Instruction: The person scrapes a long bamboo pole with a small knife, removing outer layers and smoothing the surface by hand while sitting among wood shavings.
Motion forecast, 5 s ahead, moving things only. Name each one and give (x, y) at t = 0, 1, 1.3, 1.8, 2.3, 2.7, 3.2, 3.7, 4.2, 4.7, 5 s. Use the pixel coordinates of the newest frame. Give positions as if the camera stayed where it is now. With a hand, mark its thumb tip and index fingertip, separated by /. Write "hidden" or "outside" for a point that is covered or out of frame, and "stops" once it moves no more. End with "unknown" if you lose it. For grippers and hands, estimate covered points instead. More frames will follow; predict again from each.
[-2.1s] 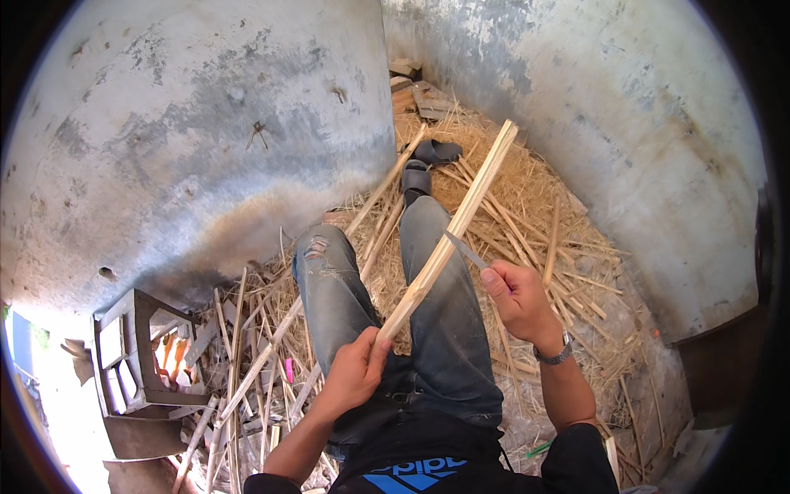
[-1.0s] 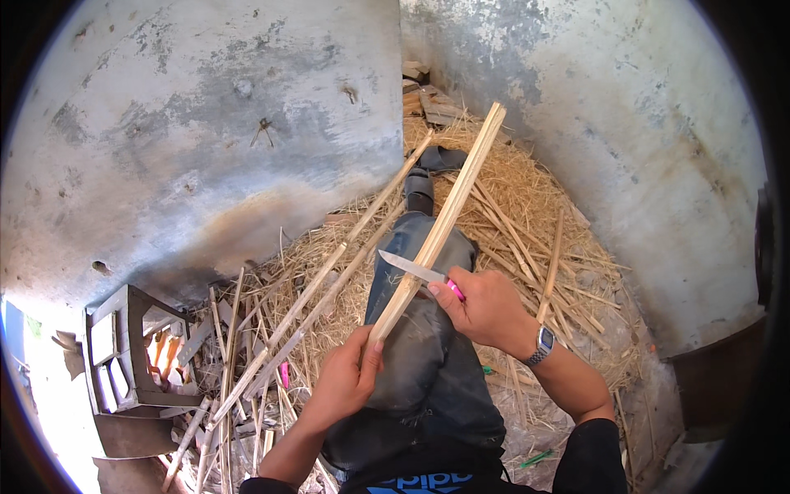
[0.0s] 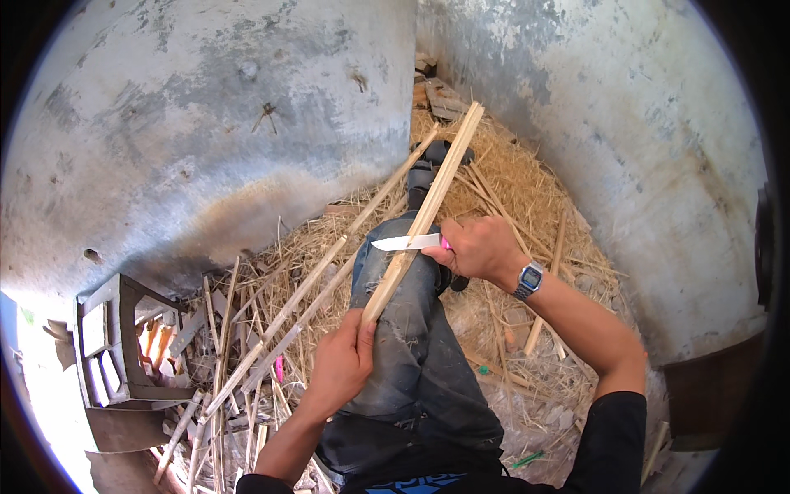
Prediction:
long split bamboo pole: (420, 230) (404, 223) (395, 242) (400, 250) (395, 264) (409, 265) (417, 251) stops
small knife with pink handle: (428, 241) (412, 243) (441, 160) (420, 218) (463, 148) (544, 114) (479, 150) (481, 148) (480, 174) (490, 197) (510, 149)
left hand: (369, 323)/(366, 323) (374, 325)/(367, 326) (367, 340)/(360, 344) (365, 355)/(361, 362) (360, 373)/(354, 380) (356, 368)/(348, 370) (364, 348)/(357, 354) stops
right hand: (421, 251)/(456, 243) (406, 256)/(445, 253) (443, 169)/(473, 180) (422, 211)/(457, 212) (475, 141)/(498, 149) (531, 102)/(544, 132) (490, 144)/(498, 166) (489, 145)/(497, 174) (490, 175)/(499, 208) (502, 187)/(515, 220) (487, 169)/(500, 171)

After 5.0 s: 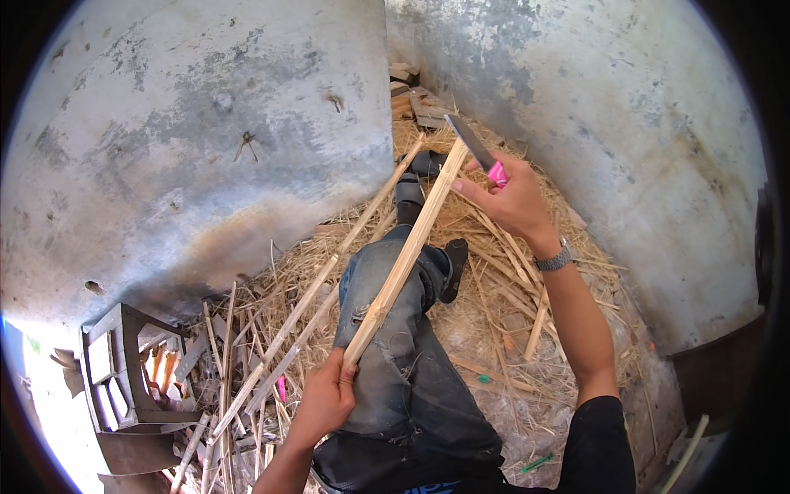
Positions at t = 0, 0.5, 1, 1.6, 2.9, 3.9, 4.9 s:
small knife with pink handle: (484, 158) (455, 161) (372, 315) (449, 156) (438, 191) (423, 202) (409, 237)
right hand: (460, 182)/(476, 181) (435, 174)/(443, 170) (381, 310)/(387, 302) (457, 158)/(465, 186) (445, 189)/(458, 223) (433, 202)/(447, 232) (412, 242)/(420, 264)

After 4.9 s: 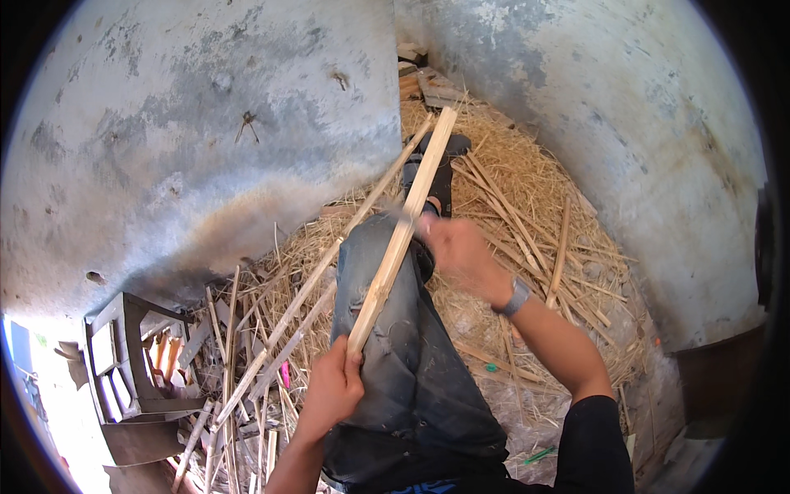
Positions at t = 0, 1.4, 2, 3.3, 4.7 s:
long split bamboo pole: (396, 249) (403, 248) (450, 270) (398, 277) (399, 289)
small knife with pink handle: (417, 221) (413, 278) (471, 322) (505, 185) (499, 175)
left hand: (355, 353)/(354, 358) (358, 348)/(355, 356) (371, 348)/(375, 361) (345, 363)/(347, 381) (349, 376)/(349, 392)
right hand: (421, 227)/(428, 249) (408, 287)/(425, 297) (435, 339)/(443, 352) (490, 202)/(504, 231) (484, 197)/(499, 220)

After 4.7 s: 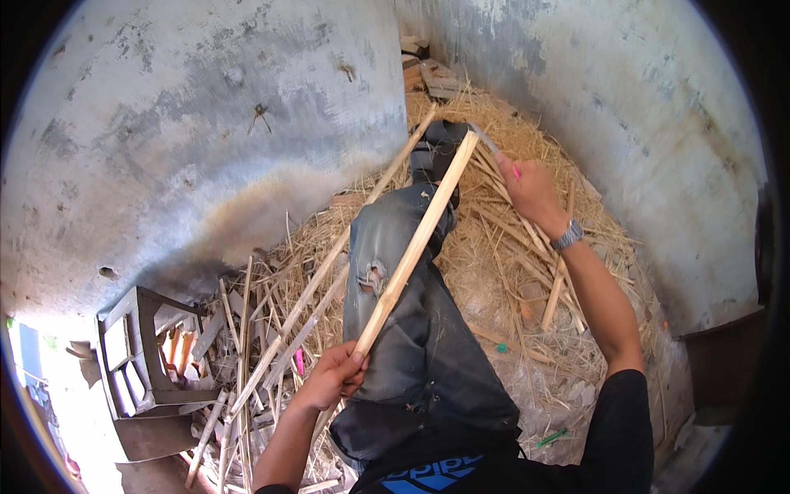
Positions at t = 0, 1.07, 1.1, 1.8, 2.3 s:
small knife with pink handle: (497, 153) (492, 127) (487, 134) (498, 138) (452, 174)
right hand: (484, 174)/(500, 197) (463, 146)/(468, 155) (458, 155)/(463, 164) (477, 164)/(485, 162) (449, 199)/(453, 193)

